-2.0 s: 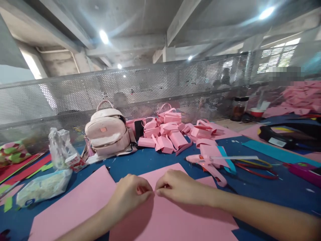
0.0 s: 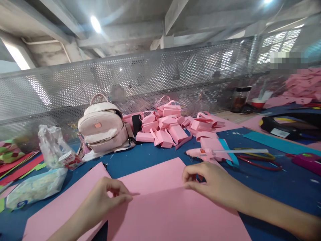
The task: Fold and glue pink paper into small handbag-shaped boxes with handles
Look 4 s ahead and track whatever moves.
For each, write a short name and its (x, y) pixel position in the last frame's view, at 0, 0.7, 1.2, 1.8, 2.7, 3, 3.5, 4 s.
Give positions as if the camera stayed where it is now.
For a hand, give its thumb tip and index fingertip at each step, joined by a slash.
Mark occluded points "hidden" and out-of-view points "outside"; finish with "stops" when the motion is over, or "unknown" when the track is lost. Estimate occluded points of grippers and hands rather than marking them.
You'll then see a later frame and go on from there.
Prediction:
pink paper sheet: (171, 216) (162, 196) (158, 196) (164, 203) (169, 208) (173, 217) (175, 221) (172, 217)
left hand: (131, 193)/(128, 204) (123, 196)/(124, 198) (126, 188)/(124, 201) (143, 180)/(138, 200) (140, 186)/(141, 212) (134, 180)/(141, 160) (140, 182)/(143, 191) (148, 179)/(147, 183)
right hand: (184, 183)/(188, 189) (181, 171)/(185, 175) (181, 183)/(184, 187) (158, 180)/(158, 183) (161, 169)/(175, 179) (165, 185)/(180, 190) (169, 194)/(185, 200) (161, 184)/(175, 188)

